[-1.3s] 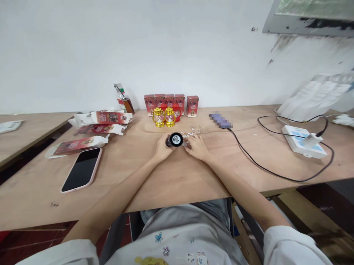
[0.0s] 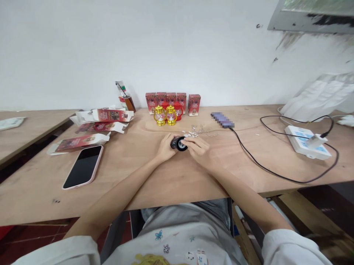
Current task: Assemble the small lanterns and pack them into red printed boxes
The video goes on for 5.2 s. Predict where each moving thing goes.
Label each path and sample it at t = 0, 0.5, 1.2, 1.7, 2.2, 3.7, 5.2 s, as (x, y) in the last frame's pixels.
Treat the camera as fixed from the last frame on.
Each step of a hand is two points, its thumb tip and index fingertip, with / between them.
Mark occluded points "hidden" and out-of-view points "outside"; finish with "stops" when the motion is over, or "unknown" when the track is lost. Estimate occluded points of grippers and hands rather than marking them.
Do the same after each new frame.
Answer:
small black lantern: (178, 144) (176, 141) (177, 141) (177, 141) (177, 141) (173, 137) (177, 141)
white round battery cover: (183, 143) (180, 140) (180, 141) (180, 141) (180, 140) (174, 136) (180, 140)
left hand: (178, 147)/(181, 138) (178, 146)/(179, 136) (177, 146)/(179, 137) (178, 146)/(180, 137) (178, 146)/(179, 137) (178, 142)/(174, 134) (178, 146)/(180, 136)
right hand: (188, 144)/(179, 143) (189, 144)/(179, 144) (185, 146)/(179, 148) (185, 147)/(180, 150) (185, 146)/(180, 148) (181, 149)/(176, 135) (185, 145)/(177, 144)

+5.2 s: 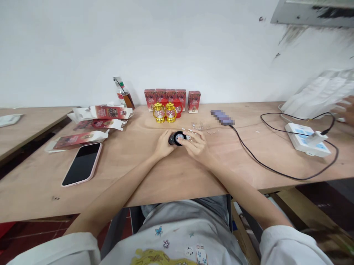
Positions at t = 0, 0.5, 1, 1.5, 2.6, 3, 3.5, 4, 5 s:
small black lantern: (176, 138) (177, 138) (177, 139) (175, 138) (177, 138) (181, 136) (182, 135) (182, 135) (170, 126)
left hand: (178, 143)/(179, 134) (178, 144)/(180, 135) (179, 144)/(180, 135) (177, 143)/(177, 133) (177, 143)/(178, 133) (178, 143)/(173, 129) (182, 142)/(176, 134) (180, 143)/(176, 134) (164, 126)/(165, 131)
right hand: (184, 142)/(176, 141) (185, 143)/(176, 143) (184, 142)/(178, 144) (180, 148)/(176, 139) (182, 144)/(179, 136) (188, 138)/(191, 131) (189, 137)/(195, 132) (188, 138)/(195, 132) (197, 134)/(195, 135)

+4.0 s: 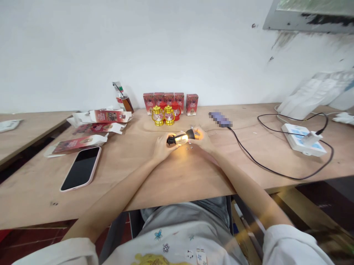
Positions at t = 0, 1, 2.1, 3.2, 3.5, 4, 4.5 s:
small black lantern: (181, 138) (169, 129) (164, 130) (164, 129) (165, 133) (170, 135) (175, 139)
white round battery cover: hidden hidden hidden hidden hidden (170, 132) (176, 138)
left hand: (179, 145)/(175, 137) (163, 129)/(164, 133) (166, 137)/(168, 133) (167, 138)/(168, 133) (172, 141)/(168, 132) (175, 146)/(172, 134) (176, 148)/(175, 135)
right hand: (187, 141)/(193, 135) (196, 136)/(194, 137) (189, 134)/(189, 134) (189, 135)/(189, 134) (190, 133)/(190, 132) (189, 133)/(188, 135) (183, 133)/(187, 139)

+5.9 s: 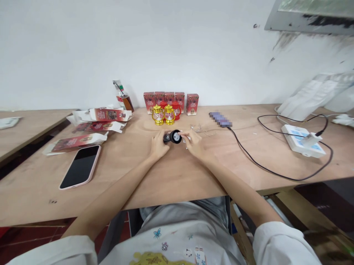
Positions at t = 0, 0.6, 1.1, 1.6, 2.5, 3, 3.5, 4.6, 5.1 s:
small black lantern: (173, 137) (174, 138) (173, 138) (173, 137) (172, 139) (174, 135) (180, 138) (174, 134) (172, 136)
left hand: (167, 143)/(171, 133) (168, 143)/(172, 134) (167, 144)/(171, 134) (166, 144)/(170, 134) (165, 145)/(171, 133) (168, 142)/(168, 128) (180, 147)/(177, 134) (173, 136)/(166, 131) (167, 133)/(164, 133)
right hand: (184, 135)/(180, 136) (185, 137)/(180, 140) (182, 140)/(178, 144) (183, 136)/(181, 137) (184, 137)/(182, 141) (178, 144)/(178, 130) (179, 143)/(180, 133) (209, 133)/(206, 128) (207, 134)/(205, 128)

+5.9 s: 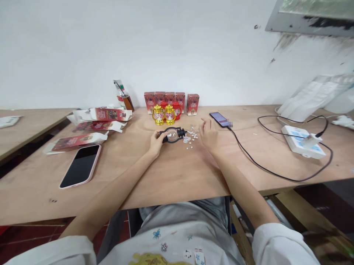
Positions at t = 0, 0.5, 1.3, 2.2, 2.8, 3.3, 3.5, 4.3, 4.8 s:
thin wire lantern handle: hidden hidden (191, 130) (192, 131) (190, 133) (189, 133) (189, 131) (184, 134) (188, 133)
right hand: (203, 125)/(200, 121) (195, 125)/(198, 122) (192, 126)/(195, 124) (196, 123)/(194, 131) (194, 123)/(194, 134) (198, 119)/(198, 131) (196, 122)/(195, 128) (181, 140)/(180, 129) (185, 139)/(185, 133)

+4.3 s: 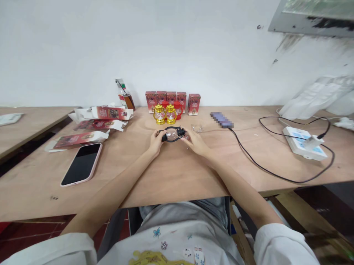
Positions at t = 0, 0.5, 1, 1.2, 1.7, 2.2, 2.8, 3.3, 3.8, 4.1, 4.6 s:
small black lantern: (172, 134) (175, 136) (175, 136) (175, 137) (178, 141) (178, 141) (178, 139) (179, 138) (171, 134) stops
left hand: (167, 131)/(164, 132) (170, 133)/(167, 132) (170, 133)/(168, 133) (170, 133)/(168, 133) (175, 138)/(173, 136) (176, 137)/(178, 134) (177, 138)/(178, 140) (175, 136)/(174, 129) (162, 127)/(162, 130) stops
right hand: (182, 139)/(182, 128) (186, 139)/(186, 133) (188, 139)/(186, 132) (189, 140)/(185, 131) (189, 138)/(186, 127) (181, 138)/(182, 128) stops

